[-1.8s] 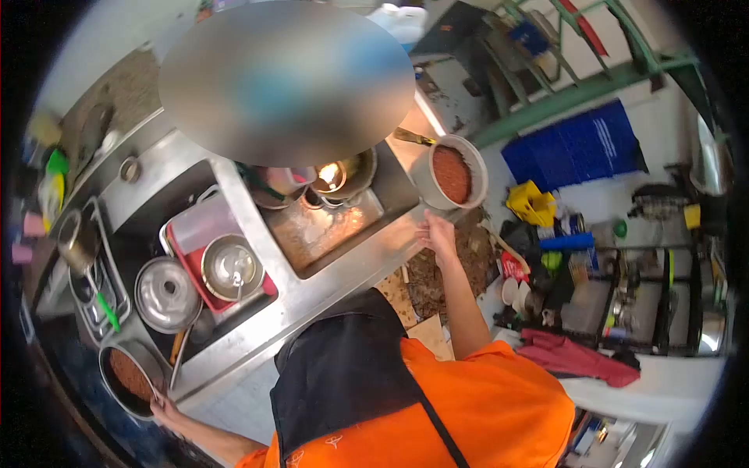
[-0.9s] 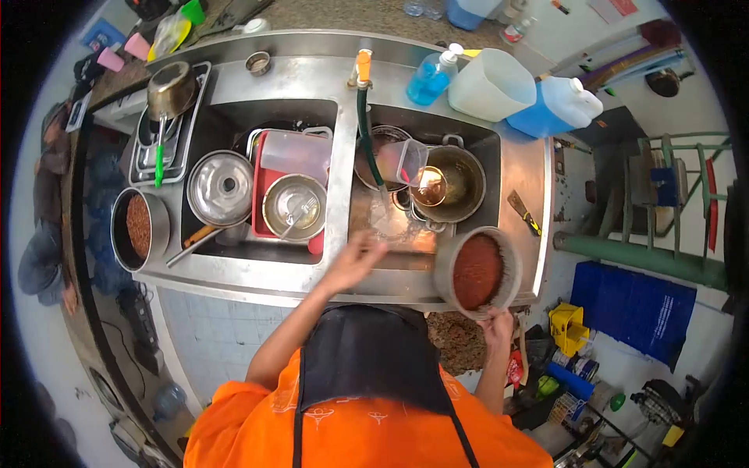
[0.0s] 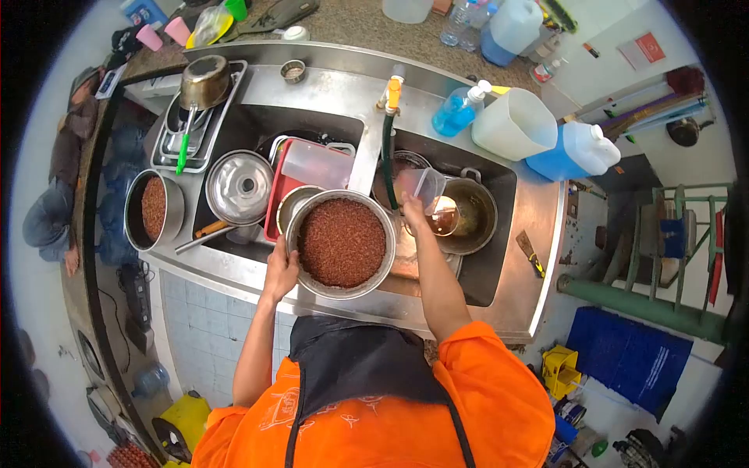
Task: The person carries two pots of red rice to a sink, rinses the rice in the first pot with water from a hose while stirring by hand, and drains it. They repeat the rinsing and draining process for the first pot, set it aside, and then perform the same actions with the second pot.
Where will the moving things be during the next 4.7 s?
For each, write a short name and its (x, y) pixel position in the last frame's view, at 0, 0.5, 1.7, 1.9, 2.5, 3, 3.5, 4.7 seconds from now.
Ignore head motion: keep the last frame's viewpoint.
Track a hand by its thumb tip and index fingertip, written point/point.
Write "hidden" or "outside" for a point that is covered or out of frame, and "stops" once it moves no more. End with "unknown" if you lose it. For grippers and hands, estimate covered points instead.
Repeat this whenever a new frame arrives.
metal pot of red rice: (342, 243) (341, 244) (334, 268) (331, 277) stops
dark green faucet hose: (387, 160) (400, 169) (372, 153) (373, 154) (379, 162) stops
left hand: (293, 253)/(291, 235) (293, 252)/(291, 236) (292, 280)/(287, 258) (288, 287)/(281, 264) (287, 267)/(282, 260) (287, 262)/(284, 259) (284, 267)/(282, 255) (288, 274)/(285, 252)
right hand: (404, 192)/(401, 197) (428, 222)/(425, 222) (342, 223)/(346, 223) (345, 226)/(347, 227) (357, 253)/(356, 246) (336, 304)/(334, 287) (308, 282)/(304, 266) (406, 256)/(404, 265)

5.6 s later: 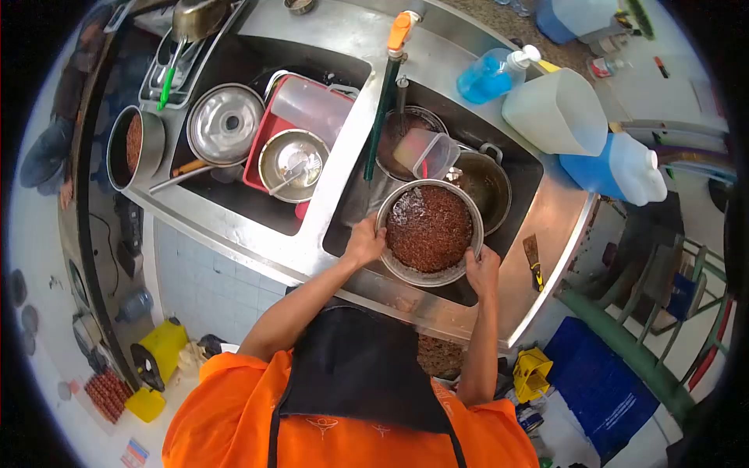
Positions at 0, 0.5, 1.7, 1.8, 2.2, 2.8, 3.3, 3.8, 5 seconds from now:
metal pot of red rice: (429, 232) (390, 220) stops
left hand: (380, 228)/(381, 215) (355, 220)/(349, 213) (389, 205)/(369, 197) (388, 203)/(367, 196) (379, 185)/(370, 191) (366, 199)/(365, 210) (384, 198)/(383, 209) (375, 211)/(368, 213) (392, 218)/(386, 212)
right hand: (469, 249)/(470, 253) (420, 234)/(422, 231) (379, 171)/(392, 164) (392, 179)/(398, 172) (395, 191)/(403, 188) (377, 210)/(376, 195) (398, 203)/(411, 207) (386, 209)/(396, 206) (409, 187)/(397, 182)

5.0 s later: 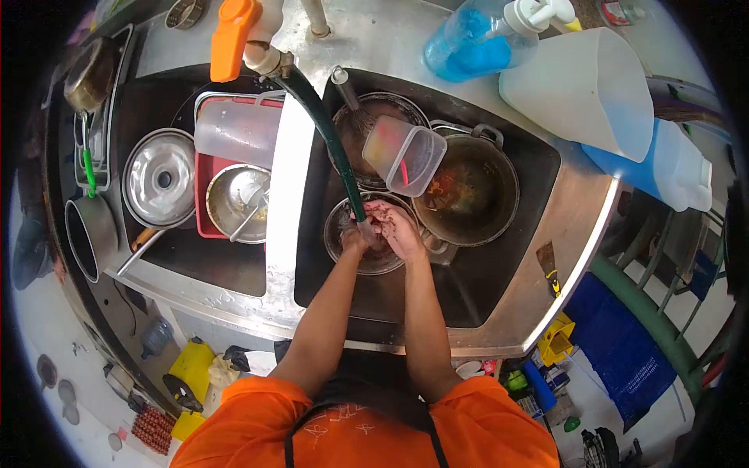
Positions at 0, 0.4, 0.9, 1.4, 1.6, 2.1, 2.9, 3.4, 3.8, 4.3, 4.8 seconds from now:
left hand: (378, 227)/(370, 218) (371, 242)/(350, 233) (365, 224)/(376, 227) (356, 240)/(349, 233) (336, 229)/(337, 211) (349, 207)/(346, 185) (352, 208)/(343, 185) (344, 220)/(340, 208) (344, 209)/(357, 209) (354, 216)/(353, 221) (341, 226)/(358, 228)
right hand: (383, 209)/(367, 205) (378, 213)/(362, 207) (376, 215)/(362, 210) (375, 212)/(361, 207) (375, 212)/(361, 207) (373, 218)/(362, 217) (368, 228)/(365, 225) (386, 223)/(393, 214) (372, 208)/(379, 209) (361, 218)/(364, 217) (360, 193)/(357, 189)

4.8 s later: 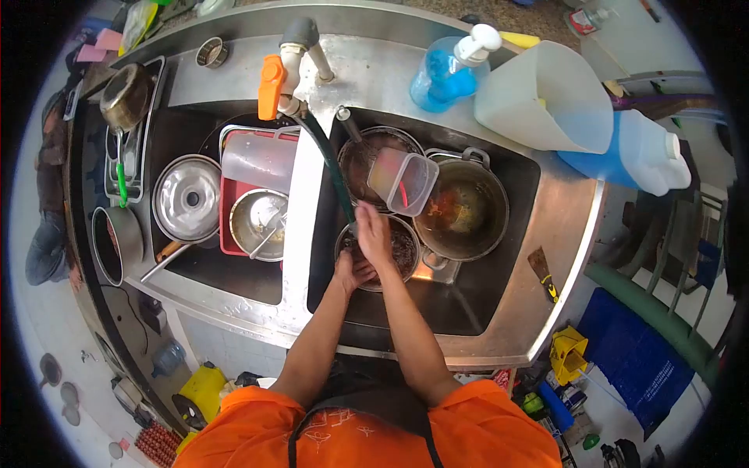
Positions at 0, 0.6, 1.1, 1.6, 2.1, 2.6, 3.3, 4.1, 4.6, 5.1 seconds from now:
metal pot of red rice: (378, 252) (378, 252) (379, 252) (388, 258) (413, 297) (383, 321) (362, 326) (355, 334) stops
left hand: (350, 245)/(365, 248) (362, 243)/(370, 246) (350, 249)/(336, 235) (345, 246)/(341, 247) (360, 297)/(352, 294) (326, 341)/(320, 347) (308, 355)/(301, 366) (304, 362)/(297, 373) (308, 365)/(299, 378) (314, 368)/(304, 379)
right hand: (364, 211)/(362, 209) (383, 230)/(370, 225) (407, 268)/(415, 269) (424, 269)/(426, 270) (463, 297)/(465, 297) (437, 302)/(443, 294) (417, 296)/(422, 290) (412, 303)/(418, 303) (409, 304)/(415, 302) (407, 301)/(411, 297)

